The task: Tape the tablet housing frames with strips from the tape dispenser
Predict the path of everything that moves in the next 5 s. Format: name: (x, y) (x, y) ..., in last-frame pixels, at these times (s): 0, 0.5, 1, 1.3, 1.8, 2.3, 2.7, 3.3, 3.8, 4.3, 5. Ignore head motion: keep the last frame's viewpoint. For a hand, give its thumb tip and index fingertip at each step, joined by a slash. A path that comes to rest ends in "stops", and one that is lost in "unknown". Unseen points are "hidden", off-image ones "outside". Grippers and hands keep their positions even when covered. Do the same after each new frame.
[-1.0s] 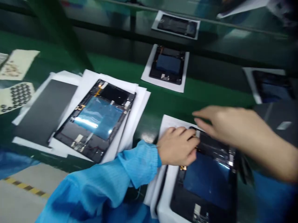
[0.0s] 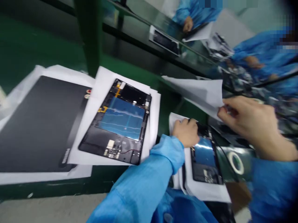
black tablet housing on white sheet: (198, 93) (216, 142) (212, 157) (212, 157) (217, 156) stops
small white tape strip: (250, 125) (250, 125) (250, 125) (250, 125) (250, 124) (234, 130) (239, 139) (238, 141) (233, 142) stops
left hand: (197, 133)/(194, 128) (203, 125)/(201, 124) (211, 126)/(210, 117) (210, 119)/(211, 116) (207, 118)/(213, 116) (224, 135)/(229, 131) (231, 135)/(226, 134) (230, 139)/(233, 137) (228, 139)/(229, 138) (230, 138)/(230, 137) (227, 137)/(228, 137)
right hand: (218, 108)/(217, 103) (249, 185)/(248, 177) (252, 178)/(253, 167) (238, 153)/(239, 142) (251, 128)/(248, 126) (238, 132)/(231, 130) (242, 140)/(234, 137) (239, 141)/(232, 135) (234, 142)/(226, 135) (235, 143)/(227, 135) (232, 142)/(230, 137)

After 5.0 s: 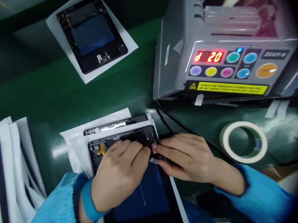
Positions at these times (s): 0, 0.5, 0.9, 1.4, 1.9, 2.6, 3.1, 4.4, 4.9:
small white tape strip: (154, 161) (154, 167) (154, 165) (159, 142) (152, 142) (150, 144) (154, 140) hidden hidden
small white tape strip: (272, 110) (272, 110) (272, 110) (272, 110) (272, 110) (272, 110) (272, 110) (100, 155) (98, 150)
left hand: (144, 156)/(148, 153) (147, 153)/(147, 151) (145, 153)/(145, 152) (147, 151)/(147, 150) (146, 151)/(148, 151) (147, 151)/(145, 151) (154, 146)/(146, 146) (96, 173)/(98, 156) (97, 175)/(99, 157)
right hand: (159, 159)/(155, 148) (158, 165)/(153, 147) (160, 166)/(151, 150) (164, 144)/(160, 136) (159, 144)/(156, 138) (160, 152)/(154, 143) (192, 150)/(180, 137) (105, 163)/(104, 154) (100, 152)/(99, 148)

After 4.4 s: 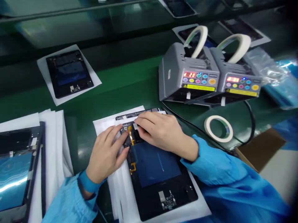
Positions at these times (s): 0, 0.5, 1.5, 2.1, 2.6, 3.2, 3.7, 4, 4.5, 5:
black tablet housing on white sheet: (69, 73) (69, 73) (69, 73) (59, 82) (144, 143) (149, 159) (151, 165) (155, 163) stops
small white tape strip: (136, 126) (129, 127) hidden hidden hidden hidden hidden hidden hidden hidden
small white tape strip: (189, 96) (189, 96) (189, 96) (189, 96) (189, 96) (189, 96) (189, 96) (188, 94) (166, 125) (173, 133)
left hand: (125, 146)/(128, 132) (126, 149)/(128, 134) (126, 153)/(127, 142) (123, 156)/(123, 149) (82, 129)/(110, 129) (116, 128)/(121, 117) (114, 126)/(118, 122) (114, 126)/(118, 123) (129, 132)/(132, 122) (163, 133)/(158, 131)
right hand: (142, 127)/(138, 125) (133, 127)/(131, 126) (116, 143)/(114, 138) (55, 95)/(57, 96) outside/(171, 200) (198, 201)/(196, 188) (200, 136)/(199, 128) (190, 98)/(188, 93) (172, 127)/(168, 125) (177, 133)/(167, 126)

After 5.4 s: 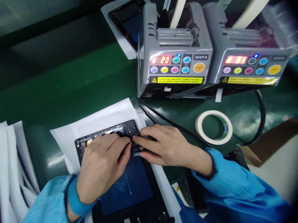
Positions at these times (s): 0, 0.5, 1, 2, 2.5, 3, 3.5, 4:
small white tape strip: (137, 154) (134, 164) (131, 151) (131, 134) (131, 135) (129, 140) (132, 133) (132, 133)
small white tape strip: (219, 95) (219, 95) (219, 95) (219, 95) (219, 95) (219, 95) (219, 95) (225, 86)
left hand: (128, 146)/(130, 142) (127, 148)/(126, 152) (126, 149)/(125, 152) (125, 143)/(127, 147) (125, 143)/(126, 148) (125, 147)/(125, 152) (128, 142)/(127, 142) (127, 141)/(124, 143)
right hand: (140, 154)/(134, 139) (140, 160)/(132, 146) (136, 150)/(131, 142) (136, 135)/(135, 134) (135, 136)/(135, 134) (133, 144)/(134, 143) (177, 145)/(179, 128) (233, 94)/(224, 94)

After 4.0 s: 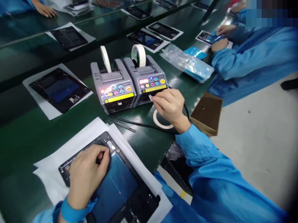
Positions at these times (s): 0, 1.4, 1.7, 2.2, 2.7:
small white tape strip: (151, 98) (68, 174) (70, 174) (69, 179) (71, 185)
left hand: (106, 151)/(106, 153) (77, 195)/(73, 179) (77, 194)/(73, 179) (77, 200)/(73, 183) (76, 201)/(70, 182)
right hand: (155, 101)/(153, 101) (71, 172)/(71, 168) (72, 173)/(75, 168) (73, 178)/(74, 175) (93, 184)/(80, 186)

